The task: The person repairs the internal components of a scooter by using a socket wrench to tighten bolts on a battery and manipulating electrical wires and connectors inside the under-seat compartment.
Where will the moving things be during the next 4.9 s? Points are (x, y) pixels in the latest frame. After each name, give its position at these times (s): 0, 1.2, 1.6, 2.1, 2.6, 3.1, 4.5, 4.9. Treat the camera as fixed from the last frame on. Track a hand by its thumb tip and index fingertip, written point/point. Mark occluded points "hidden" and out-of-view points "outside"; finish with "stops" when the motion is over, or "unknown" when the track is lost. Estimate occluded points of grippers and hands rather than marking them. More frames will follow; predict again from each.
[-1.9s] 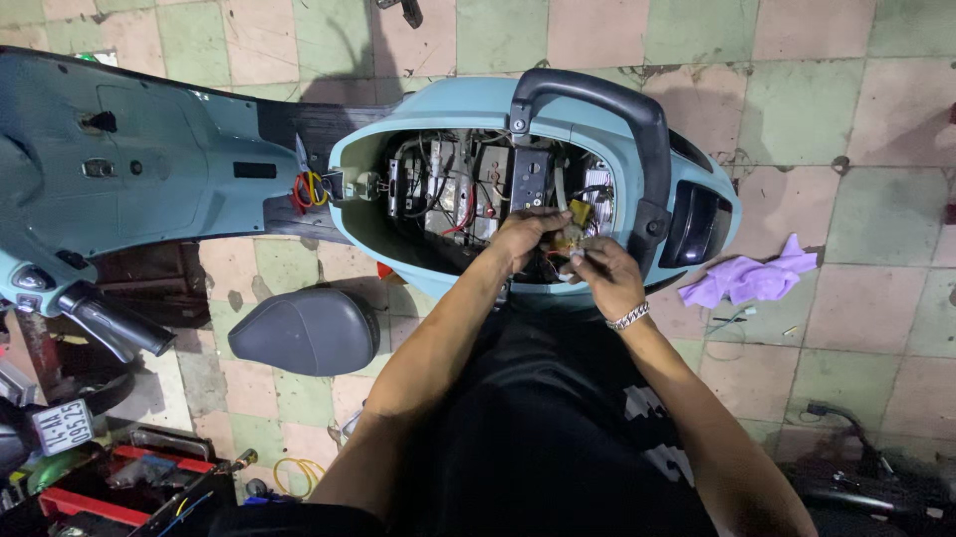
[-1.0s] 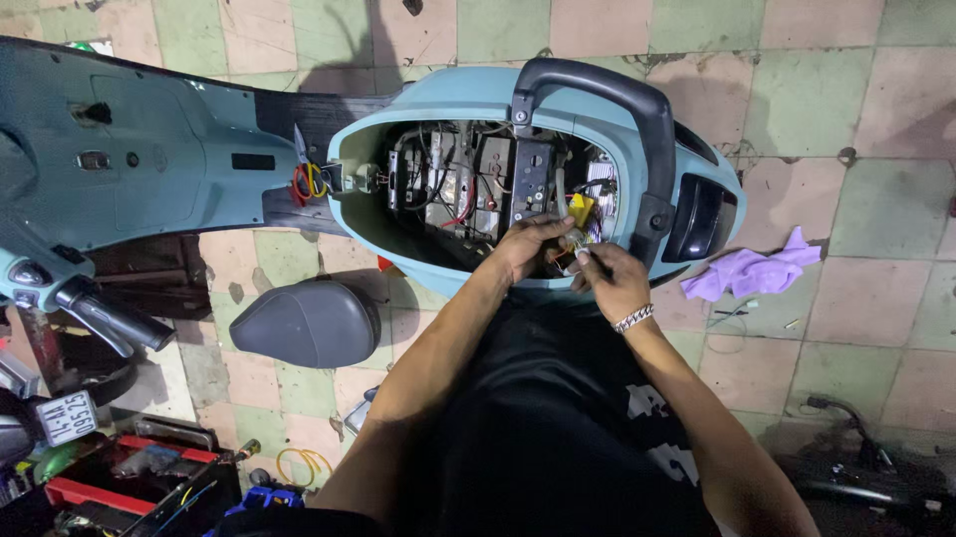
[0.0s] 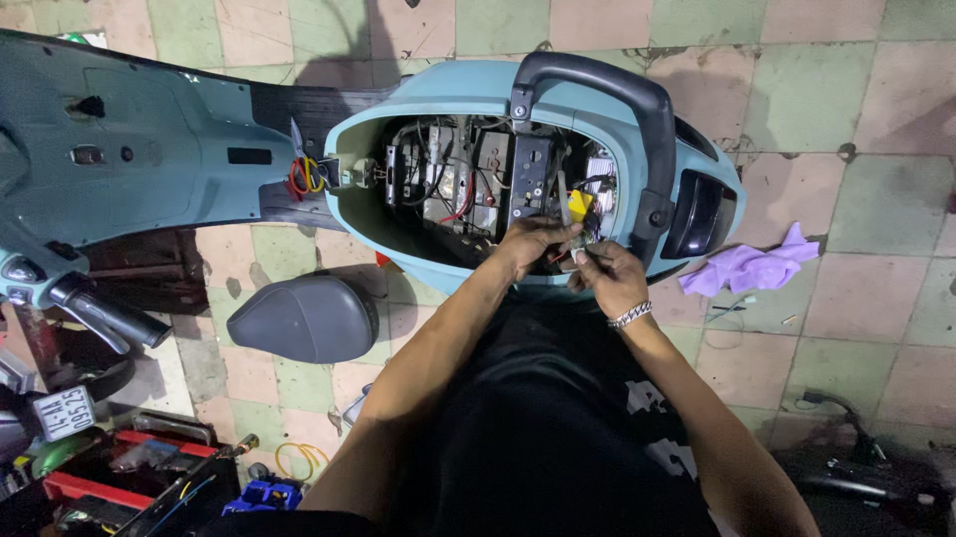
white connector with multicolored wire bundle: (575, 251) (550, 231) (555, 230) (560, 233) (557, 232) (562, 230) (570, 228) (570, 228)
left hand: (579, 228)/(577, 229) (547, 241)/(535, 222) (545, 237)/(544, 220) (550, 235)/(548, 221) (549, 233)/(550, 222) (550, 230)/(553, 214) (563, 228)/(565, 224) (561, 228)/(563, 224)
right hand: (579, 253)/(578, 254) (572, 217)/(558, 203) (575, 227)/(561, 207) (579, 229)/(571, 211) (564, 238)/(569, 218) (569, 232)/(565, 209) (583, 233)/(568, 211) (584, 237)/(577, 218)

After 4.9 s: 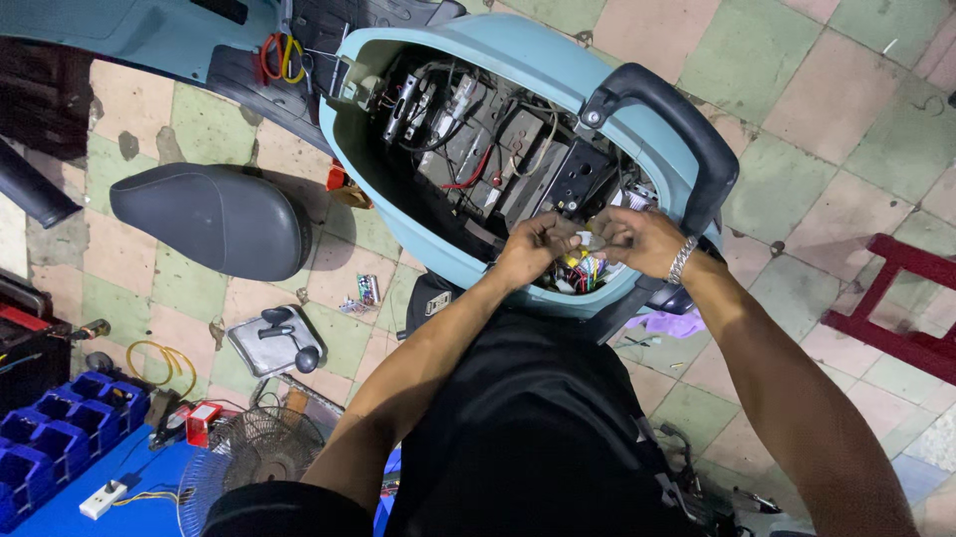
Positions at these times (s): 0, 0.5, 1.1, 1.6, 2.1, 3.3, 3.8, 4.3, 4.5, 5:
white connector with multicolored wire bundle: (586, 243) (587, 244) (592, 249) (596, 251) (594, 256) (600, 261) stops
left hand: (577, 240)/(578, 235) (581, 245)/(580, 239) (587, 251)/(584, 244) (592, 254)/(587, 245) (593, 250)/(587, 245) (583, 279)/(595, 264) (584, 281)/(596, 268) (596, 259)/(592, 256) (597, 261)/(596, 253) (601, 271)/(615, 252)
right hand: (598, 258)/(597, 236) (603, 254)/(616, 219) (601, 249)/(608, 242) (603, 253)/(610, 246) (597, 266)/(596, 262) (611, 261)/(615, 257) stops

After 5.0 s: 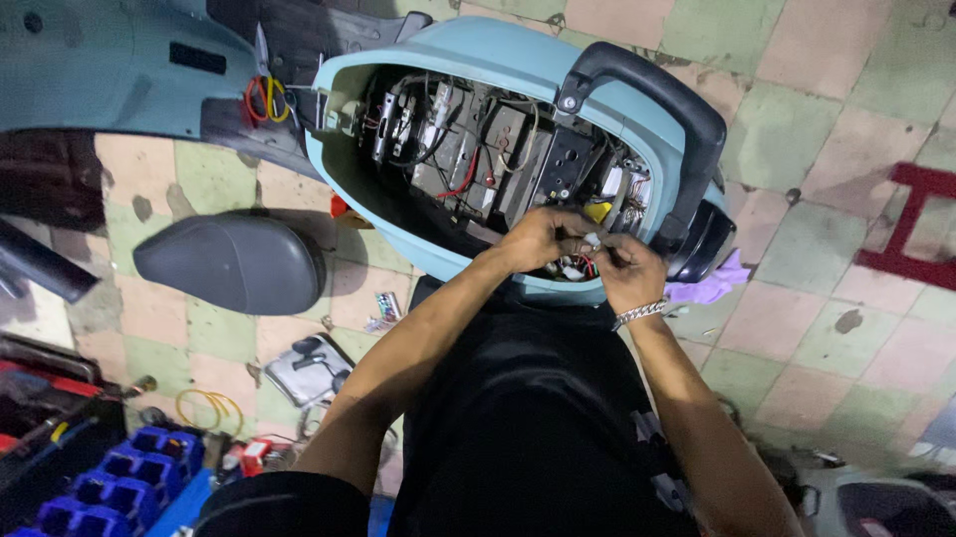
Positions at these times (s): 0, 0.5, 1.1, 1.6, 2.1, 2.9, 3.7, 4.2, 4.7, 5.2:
right hand: (600, 249)/(604, 242) (610, 254)/(609, 239) (605, 255)/(606, 249) (610, 250)/(612, 237) (607, 254)/(611, 237) (618, 234)/(616, 232) (617, 221)/(615, 225) (609, 245)/(613, 236) (604, 250)/(613, 239) (612, 246)/(622, 238)

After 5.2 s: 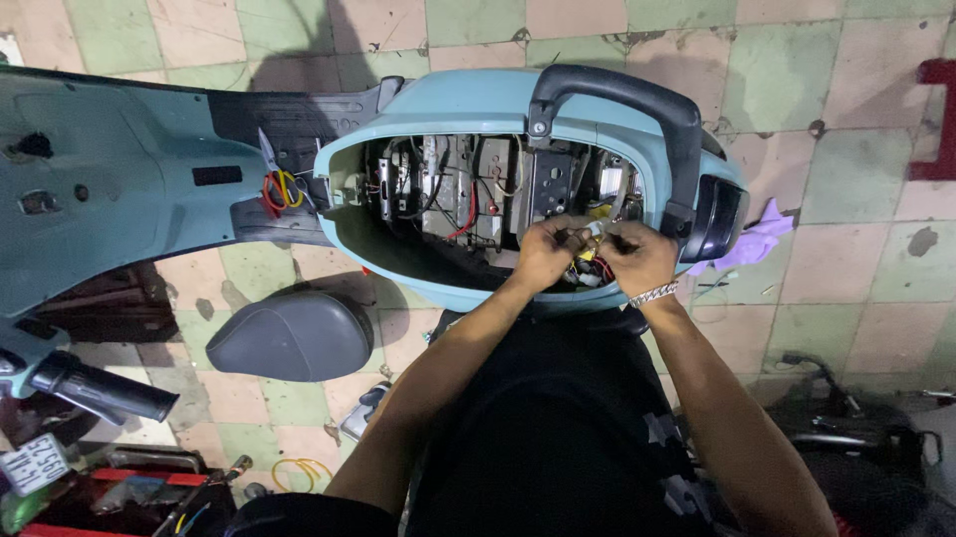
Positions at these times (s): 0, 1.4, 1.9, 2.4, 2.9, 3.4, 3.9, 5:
left hand: (587, 236)/(593, 226) (588, 246)/(590, 226) (587, 247)/(591, 227) (589, 242)/(597, 219) (582, 240)/(586, 227) (582, 242)/(585, 230) (582, 237)/(588, 228) (602, 222)/(585, 216)
right hand: (603, 235)/(611, 225) (600, 242)/(604, 231) (594, 248)/(600, 232) (597, 241)/(599, 228) (594, 236)/(600, 225) (603, 242)/(601, 235) (592, 243)/(589, 234) (578, 242)/(588, 238)

